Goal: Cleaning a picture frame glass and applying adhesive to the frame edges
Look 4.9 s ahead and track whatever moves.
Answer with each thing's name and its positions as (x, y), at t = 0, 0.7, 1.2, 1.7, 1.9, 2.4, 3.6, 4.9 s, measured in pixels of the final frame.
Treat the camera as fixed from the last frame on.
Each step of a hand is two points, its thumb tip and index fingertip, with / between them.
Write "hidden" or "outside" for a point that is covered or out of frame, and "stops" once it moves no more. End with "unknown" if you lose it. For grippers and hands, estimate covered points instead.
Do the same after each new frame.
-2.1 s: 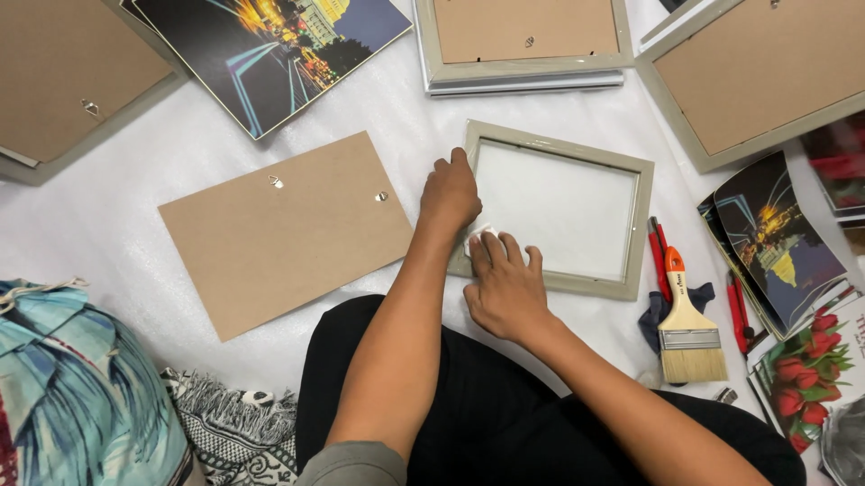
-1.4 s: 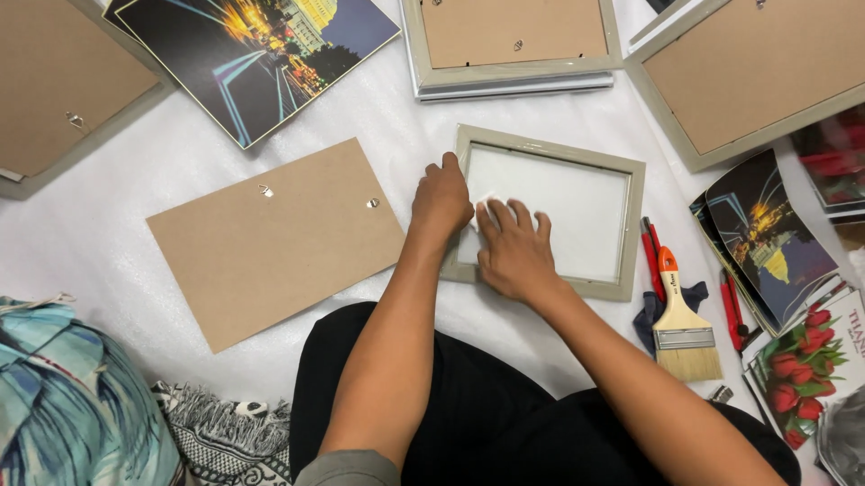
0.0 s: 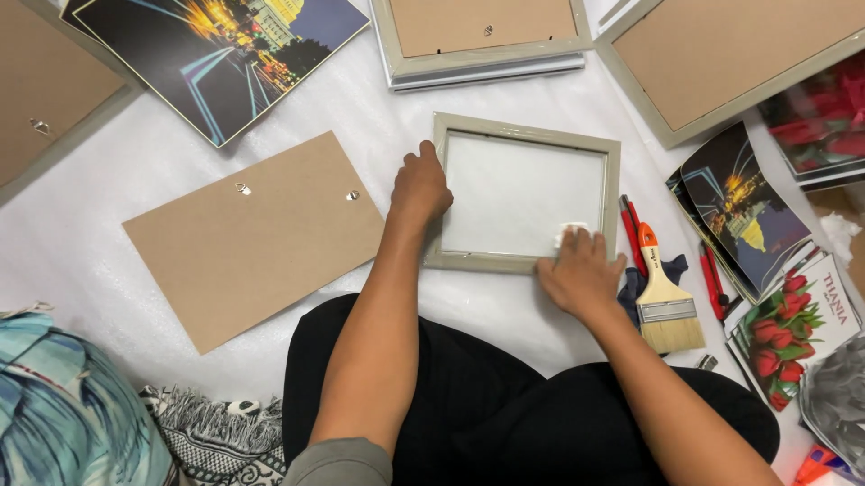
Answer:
white tissue: (570, 235) (571, 247) (465, 223) (539, 230) (476, 226) (583, 230) (455, 216) (575, 181)
right hand: (543, 262)/(566, 235) (539, 271)/(568, 248) (457, 258)/(469, 223) (547, 239)/(547, 232) (484, 240)/(486, 229) (584, 242)/(581, 241) (461, 228)/(461, 228) (571, 193)/(567, 194)

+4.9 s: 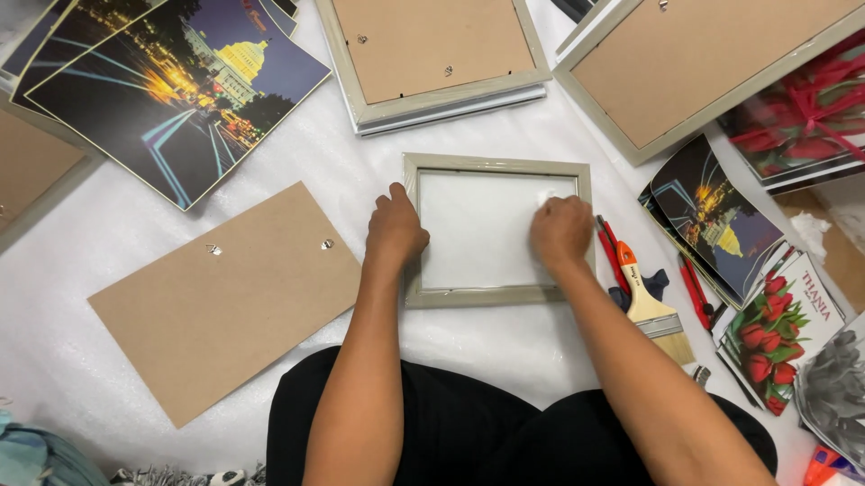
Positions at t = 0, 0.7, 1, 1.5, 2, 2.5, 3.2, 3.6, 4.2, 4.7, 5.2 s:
white tissue: (547, 200) (513, 188) (564, 185) (469, 198) (469, 227) (538, 240) (539, 240) (523, 243) (533, 230) (523, 250) (523, 230)
left hand: (415, 236)/(400, 203) (419, 236)/(402, 204) (418, 236)/(401, 203) (417, 236)/(401, 204) (418, 237)/(403, 205) (414, 236)/(398, 202) (464, 222)/(436, 191) (520, 249)/(509, 223) (521, 250)/(510, 241) (519, 257)/(507, 242) (521, 241)/(507, 232)
right hand: (545, 211)/(542, 213) (520, 211)/(518, 190) (557, 216)/(560, 193) (485, 233)/(474, 202) (476, 267)/(469, 235) (542, 277)/(543, 246) (560, 257)/(549, 239) (534, 249)/(521, 240) (539, 228)/(529, 234) (535, 246)/(526, 239) (537, 238)/(547, 210)

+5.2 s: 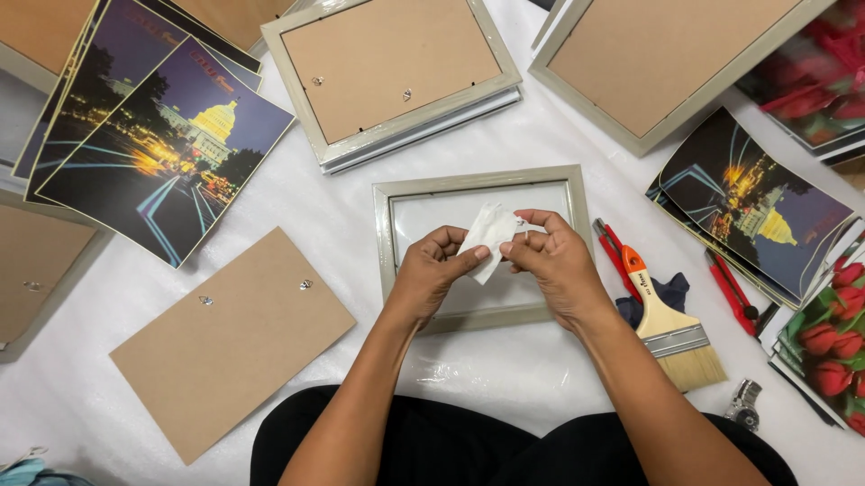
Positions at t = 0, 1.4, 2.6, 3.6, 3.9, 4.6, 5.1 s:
white tissue: (489, 240) (488, 258) (431, 295) (412, 288) (394, 211) (413, 289) (528, 274)
left hand: (484, 253)/(475, 243) (486, 256)/(483, 245) (348, 219)/(323, 205) (391, 255)/(376, 236) (384, 257)/(374, 236) (392, 260)/(378, 232) (396, 258)/(386, 233)
right hand: (501, 247)/(516, 216) (499, 259)/(494, 255) (441, 302)/(438, 293) (420, 295)/(416, 287) (400, 213)/(397, 210) (424, 293)/(421, 292) (534, 282)/(534, 280)

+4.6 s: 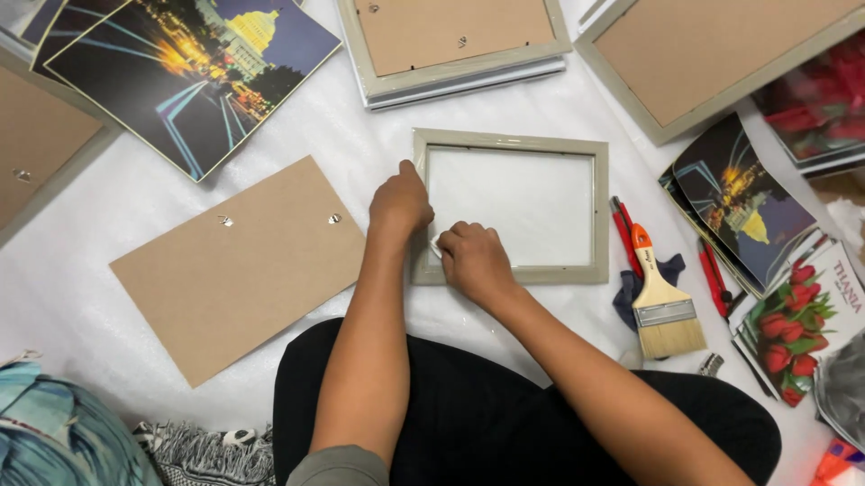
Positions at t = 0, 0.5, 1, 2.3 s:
white tissue: (438, 244) (543, 246) (487, 247) (491, 246)
right hand: (449, 250)/(445, 249) (548, 254)/(546, 253) (495, 252)/(494, 249) (497, 253)/(496, 253)

